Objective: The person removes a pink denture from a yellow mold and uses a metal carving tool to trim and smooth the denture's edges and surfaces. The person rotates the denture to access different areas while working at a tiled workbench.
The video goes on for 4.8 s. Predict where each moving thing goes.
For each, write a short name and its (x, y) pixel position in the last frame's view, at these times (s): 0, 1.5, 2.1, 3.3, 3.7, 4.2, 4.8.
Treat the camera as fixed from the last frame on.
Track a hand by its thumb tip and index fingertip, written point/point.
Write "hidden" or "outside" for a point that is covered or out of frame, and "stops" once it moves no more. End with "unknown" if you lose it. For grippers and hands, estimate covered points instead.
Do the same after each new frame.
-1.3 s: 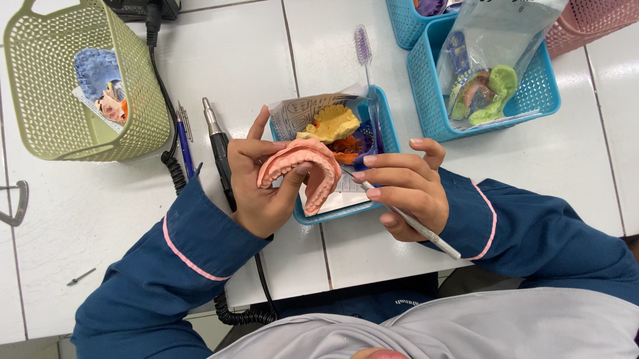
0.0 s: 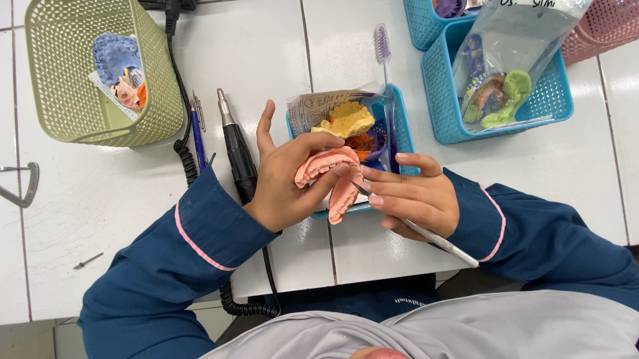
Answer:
metal carving knife: (415, 226) (427, 210) (425, 210) stops
right hand: (381, 216)/(376, 198) (387, 196)/(391, 185) (387, 193)/(389, 185) stops

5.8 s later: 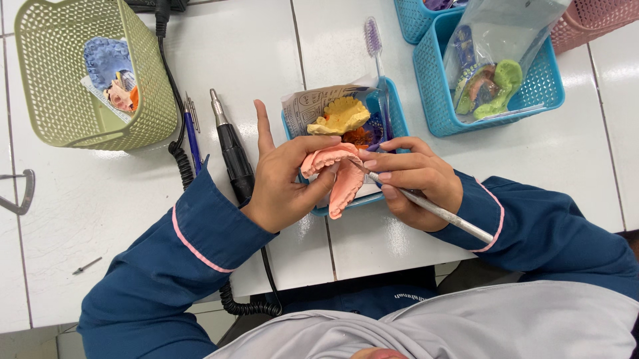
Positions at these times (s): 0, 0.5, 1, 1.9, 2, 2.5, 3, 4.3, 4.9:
pink dental cast: (339, 169) (342, 169) (345, 200) stops
metal carving knife: (422, 202) (476, 167) (460, 124) (454, 135) stops
left hand: (336, 165)/(337, 142) (341, 167)/(344, 146) (339, 189)/(345, 175) (339, 192)/(350, 180) (338, 192)/(351, 179) (341, 193)/(351, 180) stops
right hand: (384, 184)/(390, 179) (429, 171)/(424, 150) (430, 153)/(407, 150) (415, 164)/(399, 162) (416, 163)/(399, 161) (414, 165)/(398, 163) (418, 164)/(404, 162) (423, 160)/(406, 160) (419, 166)/(404, 165)

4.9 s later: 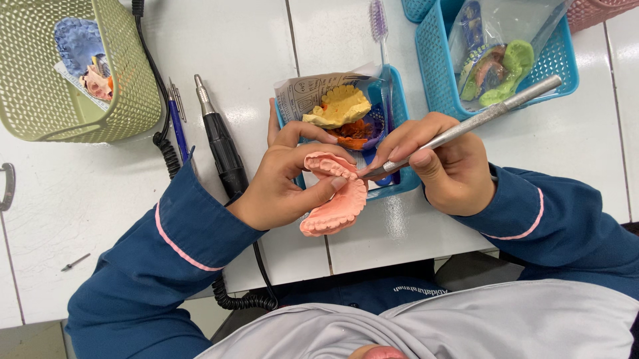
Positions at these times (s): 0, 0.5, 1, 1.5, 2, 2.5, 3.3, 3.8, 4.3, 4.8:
pink dental cast: (342, 194) (304, 147) (290, 134) (329, 155) (335, 154) (333, 171) (335, 179) stops
metal carving knife: (460, 128) (423, 283) (403, 203) (420, 183) (411, 185) (417, 225) (417, 237) (418, 234) (417, 234) (412, 232)
blue basket with yellow mold: (346, 137) (346, 137) (341, 53) stops
left hand: (341, 184)/(350, 171) (290, 135)/(291, 113) (273, 130)/(262, 98) (324, 152)/(326, 121) (335, 163)/(339, 125) (344, 180)/(343, 148) (351, 187)/(352, 149) (350, 188)/(353, 151) (347, 185)/(349, 149) (347, 183)/(346, 150)
right hand: (420, 156)/(403, 155) (409, 288)/(385, 264) (373, 206)/(358, 172) (400, 174)/(405, 163) (389, 167)/(396, 172) (388, 224)/(386, 204) (388, 240)/(387, 211) (391, 237)/(388, 211) (388, 236)/(385, 210) (383, 231)/(381, 210)

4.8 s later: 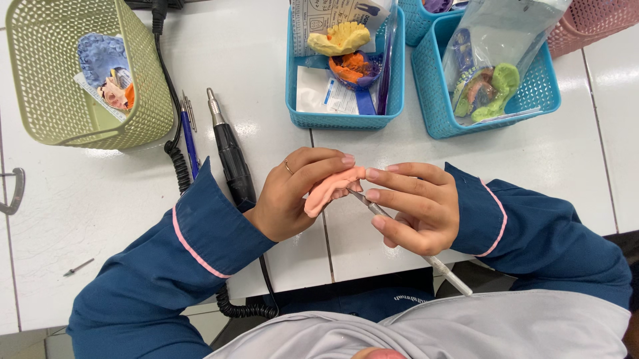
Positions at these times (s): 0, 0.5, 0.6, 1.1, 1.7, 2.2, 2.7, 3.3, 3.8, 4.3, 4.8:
pink dental cast: (332, 187) (334, 186) (333, 185) (331, 190) (333, 191) (331, 205) (331, 207) (330, 212) (326, 203) (334, 194) (334, 194)
metal carving knife: (411, 240) (410, 240) (409, 239) (419, 242) (414, 246) (430, 258) (423, 259) (419, 262) (430, 247) (418, 244) (416, 246)
left hand: (348, 194)/(348, 161) (348, 191)/(348, 158) (346, 189)/(348, 159) (347, 197)/(345, 166) (349, 191)/(347, 165) (349, 208)/(346, 180) (350, 211)/(347, 184) (349, 214)/(346, 187) (346, 204)/(341, 178) (348, 195)/(345, 167) (352, 195)/(346, 166)
right hand: (383, 239)/(381, 218) (375, 227)/(379, 213) (374, 226)/(379, 212) (387, 238)/(386, 214) (382, 242)/(381, 217) (406, 261)/(397, 230) (395, 260)/(391, 234) (388, 260)/(392, 236) (393, 249)/(391, 220) (388, 241)/(386, 217) (383, 240)/(382, 219)

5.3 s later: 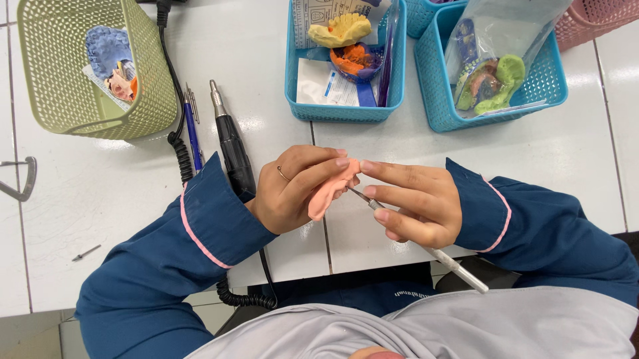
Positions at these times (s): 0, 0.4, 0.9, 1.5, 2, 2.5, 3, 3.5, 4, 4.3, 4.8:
pink dental cast: (333, 185) (330, 181) (333, 182) (343, 192) (348, 204) (347, 205) (346, 197) (343, 192) (341, 190) (342, 195) (347, 200)
metal carving knife: (417, 238) (419, 233) (411, 235) (423, 222) (428, 212) (429, 210) (422, 214) (408, 220) (404, 220) (405, 226) (410, 222)
left hand: (350, 185)/(345, 159) (346, 183)/(341, 153) (351, 188)/(345, 155) (349, 192)/(352, 161) (349, 197)/(349, 178) (349, 199)/(348, 178) (347, 192)/(347, 167) (349, 189)/(341, 163) (344, 185)/(341, 160) (341, 188)/(343, 168) (346, 191)/(344, 172)
right hand: (385, 230)/(382, 207) (387, 232)/(383, 206) (383, 232)/(375, 211) (392, 226)/(381, 201) (401, 216)/(386, 193) (404, 216)/(383, 195) (399, 227)/(384, 199) (378, 234)/(369, 201) (376, 235)/(370, 199) (372, 234)/(373, 206) (376, 220)/(378, 203)

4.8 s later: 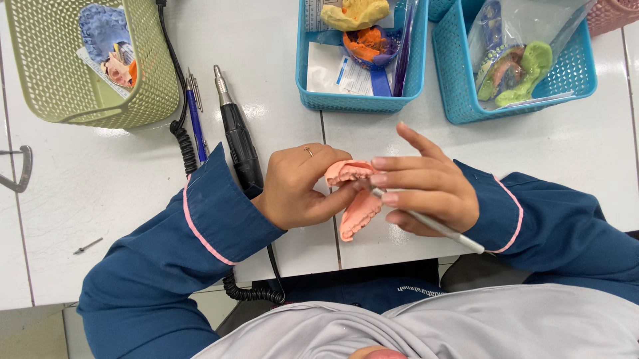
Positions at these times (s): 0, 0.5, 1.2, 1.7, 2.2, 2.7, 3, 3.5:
pink dental cast: (355, 193) (343, 160) (342, 160) (342, 162) (311, 158) (304, 138) (312, 126) (318, 116)
metal carving knife: (421, 217) (427, 181) (463, 172) (461, 177) (425, 169) (409, 152) (422, 146) (412, 128)
left hand: (355, 184)/(353, 165) (344, 159)/(331, 137) (343, 157)/(332, 135) (346, 162)/(333, 136) (314, 156)/(305, 136) (301, 146)/(293, 129) (299, 145)/(310, 105) (298, 138)/(317, 103)
right hand: (385, 214)/(389, 197) (400, 170)/(406, 167) (423, 174)/(404, 161) (419, 183)/(401, 163) (385, 172)/(371, 163) (374, 156)/(362, 147) (394, 149)/(378, 134) (399, 122)/(386, 107)

